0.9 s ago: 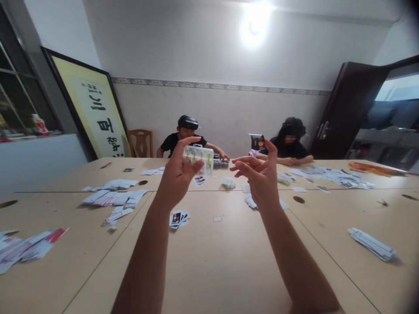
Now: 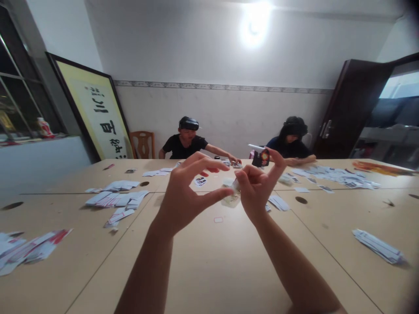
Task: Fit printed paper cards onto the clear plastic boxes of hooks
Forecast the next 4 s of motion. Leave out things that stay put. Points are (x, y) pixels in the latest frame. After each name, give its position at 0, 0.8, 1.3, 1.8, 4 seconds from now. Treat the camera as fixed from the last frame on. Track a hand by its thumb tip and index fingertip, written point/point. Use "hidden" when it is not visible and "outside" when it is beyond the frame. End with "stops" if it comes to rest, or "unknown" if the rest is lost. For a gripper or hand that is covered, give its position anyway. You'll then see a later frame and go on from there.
clear plastic box of yellow hooks: (232, 194) (229, 194) (231, 195) (232, 195) (259, 190)
black printed paper card: (260, 156) (259, 160) (257, 158) (259, 157) (301, 148)
left hand: (236, 192)/(229, 170) (226, 178)/(227, 179) (224, 176)/(225, 179) (228, 177)/(228, 177) (142, 234)/(149, 220)
right hand: (235, 170)/(264, 154) (229, 175)/(262, 157) (227, 176)/(261, 153) (229, 175)/(262, 153) (261, 164)/(311, 137)

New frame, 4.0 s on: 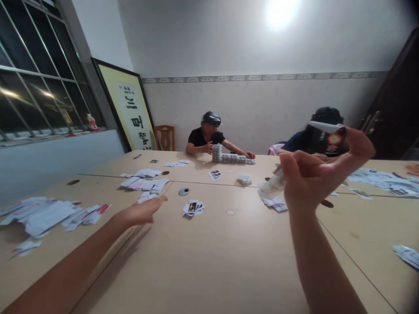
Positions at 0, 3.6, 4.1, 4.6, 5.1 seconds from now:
clear plastic box of yellow hooks: (272, 184) hidden hidden (207, 173) (229, 171)
black printed paper card: (325, 140) hidden hidden (345, 131) (254, 139)

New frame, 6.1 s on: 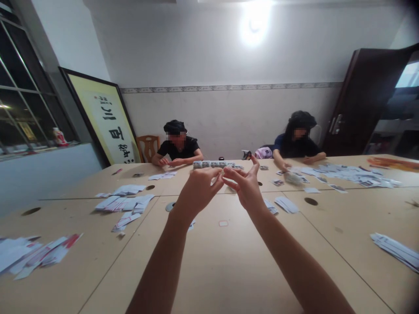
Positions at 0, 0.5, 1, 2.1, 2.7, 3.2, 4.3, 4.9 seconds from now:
clear plastic box of yellow hooks: (220, 177) (223, 177) (224, 175) (216, 176) (227, 171) (223, 172) (224, 169) (227, 168)
black printed paper card: (247, 155) (247, 156) (240, 154) (224, 157) (233, 158) (234, 156) (250, 146) (255, 143)
left hand: (223, 175)/(228, 177) (224, 173)/(221, 180) (224, 170)/(220, 164) (203, 159)/(206, 159) (229, 173)/(228, 168) (218, 168)/(215, 159) (233, 178)/(222, 161) (234, 180)/(224, 161)
right hand: (227, 168)/(250, 155) (227, 166)/(250, 155) (228, 166)/(244, 154) (228, 172)/(228, 160) (231, 167)/(236, 161) (230, 167)/(236, 157) (238, 166)/(254, 144) (241, 165)/(259, 144)

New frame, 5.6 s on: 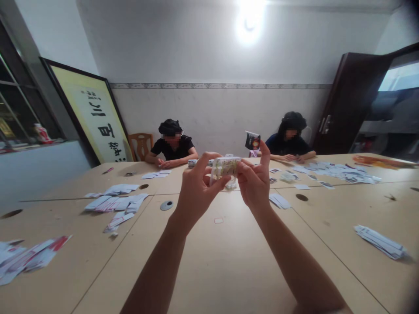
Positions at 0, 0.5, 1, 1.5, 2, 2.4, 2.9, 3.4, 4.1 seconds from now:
clear plastic box of yellow hooks: (225, 167) (227, 167) (225, 167) (222, 168) (226, 172) (234, 174) (236, 176) (239, 179) (243, 182)
black printed paper card: (253, 141) (256, 142) (256, 142) (256, 141) (271, 147) (282, 156) (283, 158) (291, 170) (292, 173)
left hand: (234, 179)/(222, 163) (233, 178)/(223, 162) (233, 180)/(223, 159) (232, 179)/(220, 156) (235, 179)/(222, 162) (239, 181)/(230, 170) (241, 183)/(233, 171) (247, 185)/(236, 175) (247, 191)/(238, 183)
right hand: (239, 163)/(257, 141) (245, 161)/(264, 140) (241, 163)/(260, 141) (240, 166)/(259, 139) (244, 162)/(275, 146) (250, 162)/(288, 153) (250, 164)/(291, 155) (252, 168)/(302, 167) (255, 170)/(305, 170)

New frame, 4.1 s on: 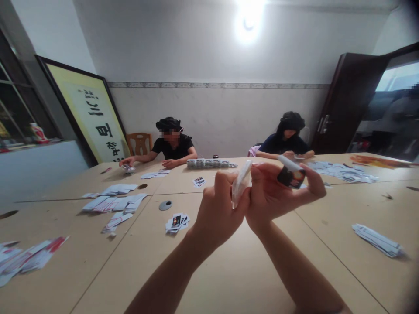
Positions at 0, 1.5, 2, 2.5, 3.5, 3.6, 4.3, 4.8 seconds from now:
clear plastic box of yellow hooks: (242, 182) (240, 181) (239, 180) (239, 181) (239, 179) (238, 179) (233, 175) (228, 173)
black printed paper card: (291, 173) (289, 175) (293, 181) (293, 181) (296, 180) (297, 179) (293, 169) (269, 151)
left hand: (245, 190)/(237, 183) (245, 189)/(232, 180) (247, 188)/(231, 178) (247, 189)/(232, 180) (247, 187)/(230, 178) (248, 188)/(230, 178) (245, 185)/(223, 172) (240, 184)/(221, 171)
right hand: (254, 170)/(304, 170) (251, 170)/(297, 171) (252, 169)/(303, 177) (253, 170)/(306, 176) (259, 168)/(306, 176) (260, 169)/(306, 174) (251, 167)/(302, 164) (243, 163)/(272, 147)

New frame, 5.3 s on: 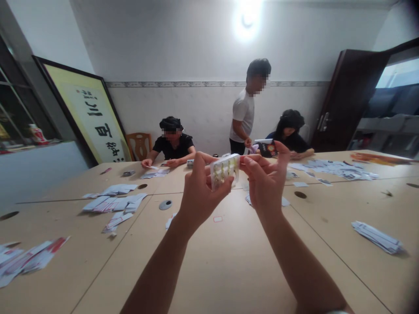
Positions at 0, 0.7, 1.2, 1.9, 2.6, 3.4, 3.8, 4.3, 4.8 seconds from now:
clear plastic box of yellow hooks: (225, 171) (198, 161) (198, 166) (210, 170) (224, 173) (237, 177) (237, 179) (239, 181) (241, 181)
black printed paper card: (266, 148) (243, 150) (227, 179) (226, 172) (239, 171) (253, 146) (255, 150) (263, 150) (265, 150)
left hand: (235, 179)/(215, 167) (208, 167)/(191, 155) (207, 171)/(194, 159) (215, 168)/(207, 164) (228, 167)/(221, 161) (237, 175)/(238, 164) (241, 178)/(241, 165) (242, 180)/(244, 168) (242, 181)/(243, 167)
right hand: (248, 159)/(271, 144) (228, 177)/(241, 145) (220, 186)/(223, 178) (216, 175)/(223, 173) (227, 169)/(236, 169) (238, 168)/(257, 142) (237, 170)/(257, 145) (241, 170)/(261, 143) (242, 170)/(260, 142)

